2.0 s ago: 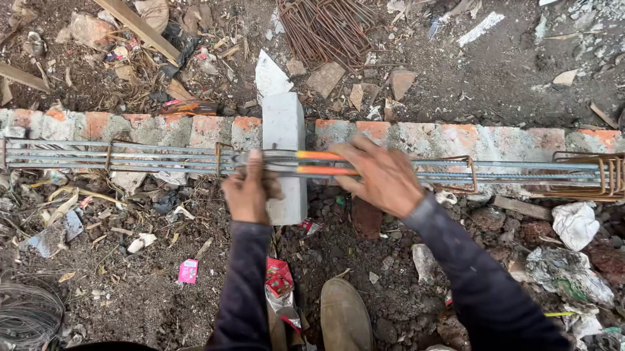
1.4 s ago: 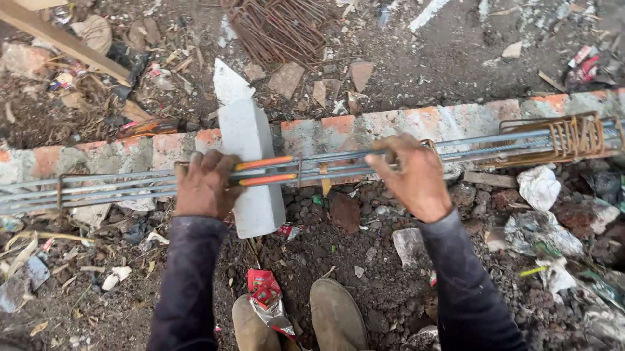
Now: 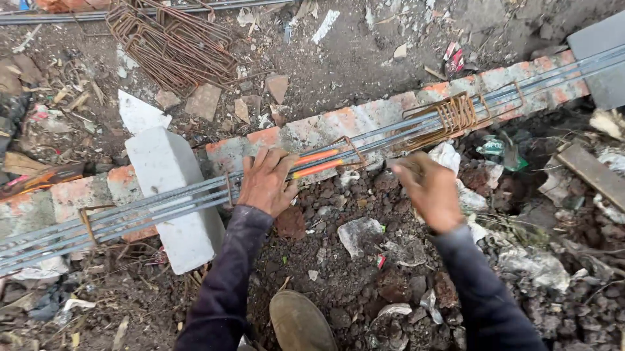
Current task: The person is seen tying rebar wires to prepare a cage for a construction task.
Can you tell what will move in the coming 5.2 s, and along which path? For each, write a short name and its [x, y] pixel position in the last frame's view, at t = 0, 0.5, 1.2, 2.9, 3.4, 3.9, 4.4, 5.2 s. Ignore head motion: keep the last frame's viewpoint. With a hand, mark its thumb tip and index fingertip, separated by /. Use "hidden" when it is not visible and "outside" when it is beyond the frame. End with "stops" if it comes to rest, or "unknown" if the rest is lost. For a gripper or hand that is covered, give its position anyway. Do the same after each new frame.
orange-handled pliers: [293, 169] [293, 164] [302, 164] [308, 204] [268, 228] stops
rusty rectangular stirrup: [352, 153] [341, 149] [332, 152] stops
thin tie wire: hidden hidden hidden hidden hidden [269, 196] [279, 212] [282, 211]
left hand: [293, 181]/[295, 156] [294, 181]/[288, 152] [285, 185]/[287, 155] [311, 223]/[305, 205] [291, 200]/[287, 190] [264, 207]/[256, 198] [269, 213]/[260, 210] [259, 211]/[272, 191]
right hand: [394, 168]/[403, 165] [340, 147]/[346, 147] [437, 123]/[446, 117] [358, 170]/[356, 173] [301, 208]/[302, 202] [283, 200]/[280, 198] [293, 217]/[295, 217] [288, 217]/[287, 219]

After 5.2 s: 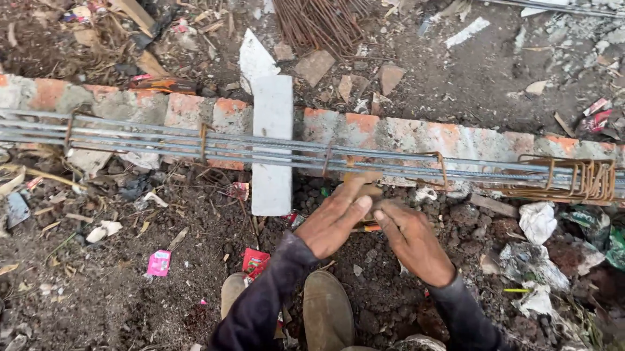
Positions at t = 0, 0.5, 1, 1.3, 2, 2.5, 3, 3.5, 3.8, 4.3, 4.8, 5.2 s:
thin tie wire: [377, 208] [380, 208] [387, 205] [390, 207] [391, 205] [387, 206] [390, 200] [378, 202] [373, 197] [363, 198] [358, 196] [329, 178]
left hand: [368, 200]/[377, 185] [373, 210]/[376, 182] [379, 205]/[378, 199] [384, 209]/[379, 211] [386, 205]/[374, 184] [383, 200]/[381, 204] [380, 200]/[381, 200] [375, 195]/[368, 192] [371, 208]/[373, 187] [354, 194]/[350, 210] [355, 196]/[356, 213] [312, 181]/[317, 183]
right hand: [377, 216]/[371, 216] [395, 207]/[388, 213] [394, 205]/[394, 209] [400, 206]/[397, 207] [399, 201]/[402, 206] [395, 205]/[396, 208] [399, 194]/[400, 198] [380, 211]/[385, 205] [385, 200]/[385, 200] [373, 209]/[375, 202] [370, 203]/[371, 206] [348, 175]/[346, 171]

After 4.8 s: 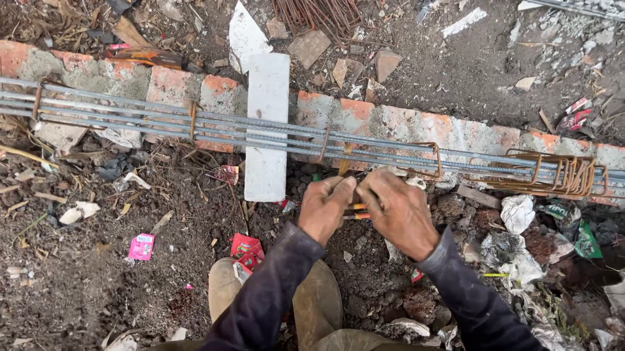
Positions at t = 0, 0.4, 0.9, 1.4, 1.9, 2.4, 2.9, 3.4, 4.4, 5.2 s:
thin tie wire: [355, 182] [327, 163] [322, 159] [322, 156] [317, 152] [318, 153] [322, 159] [324, 156] [326, 161] [337, 167]
left hand: [352, 182]/[352, 199] [308, 166]/[313, 168] [315, 174]/[305, 155] [318, 168]/[307, 152] [311, 164]/[308, 150] [312, 160]/[313, 155] [317, 160]/[312, 163] [321, 164]/[317, 167] [317, 166]/[325, 155] [318, 171]/[322, 159]
right hand: [367, 190]/[368, 193] [346, 161]/[344, 157] [337, 153]/[334, 145] [334, 150]/[335, 139] [330, 159]/[327, 145] [334, 152]/[334, 151] [330, 160]/[332, 157] [334, 153]/[336, 155] [336, 174]/[334, 164] [358, 173]/[352, 173]

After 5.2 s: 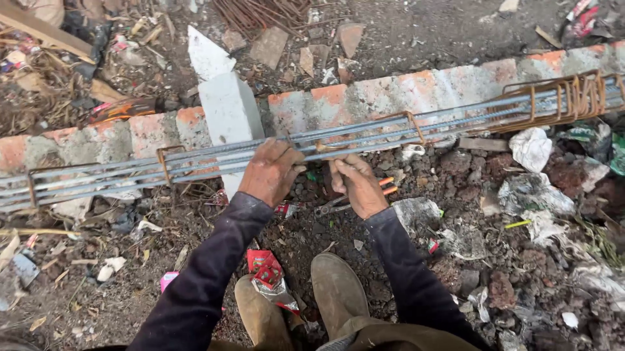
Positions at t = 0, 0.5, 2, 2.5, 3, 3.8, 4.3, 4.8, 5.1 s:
thin tie wire: [317, 162] [316, 160] hidden hidden hidden [302, 156] [301, 160] [301, 164] [301, 167]
left hand: [300, 171]/[300, 159] [300, 167]/[301, 153] [298, 165]/[311, 147] [299, 163]/[310, 143] [297, 161]/[308, 141] [297, 167]/[295, 144] [291, 168]/[300, 139] [289, 164]/[303, 150] [290, 163]/[302, 152]
right hand: [341, 161]/[335, 163] [337, 169]/[327, 157] [348, 127]/[348, 121] outside [375, 165]/[373, 133] [311, 159]/[312, 159] [290, 180]/[304, 170] [297, 170]/[307, 166] [312, 162]/[302, 170]

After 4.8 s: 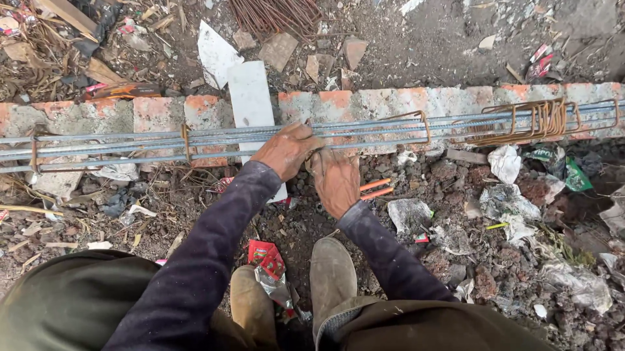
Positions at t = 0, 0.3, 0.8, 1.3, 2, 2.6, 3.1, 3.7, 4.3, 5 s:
orange-handled pliers: [363, 193] [363, 193] [360, 205] [368, 184] [355, 183] [343, 191] [356, 202] [363, 191] [363, 193] [357, 195]
thin tie wire: [317, 156] [316, 158] [320, 170] [327, 177] [325, 172] [323, 182] [321, 164] [321, 159] hidden hidden
right hand: [315, 160]/[322, 158] [327, 155]/[314, 164] [355, 210]/[357, 192] [367, 196]/[366, 178] [366, 204]/[366, 188] [343, 205]/[350, 194] [352, 196]/[337, 193] [357, 179]/[347, 196] [352, 213]/[366, 195] [337, 216]/[351, 199]

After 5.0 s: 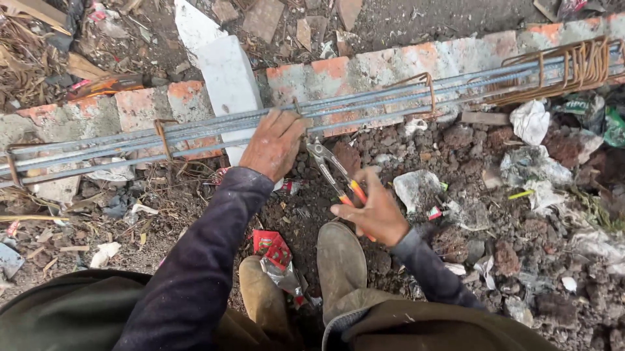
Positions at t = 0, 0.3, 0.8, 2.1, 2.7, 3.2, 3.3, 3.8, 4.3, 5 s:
orange-handled pliers: [346, 188] [350, 179] [340, 192] [323, 164] [339, 191] [327, 199] [324, 200] [354, 175] [331, 191] [326, 204]
right hand: [334, 205]/[350, 184] [350, 188]/[360, 181] [344, 189]/[338, 196] [325, 171]/[326, 163] [330, 204]/[343, 195] [344, 199]/[326, 221] [346, 198]/[330, 218] [354, 196]/[363, 179] [343, 201]/[332, 219] [348, 199]/[333, 222]

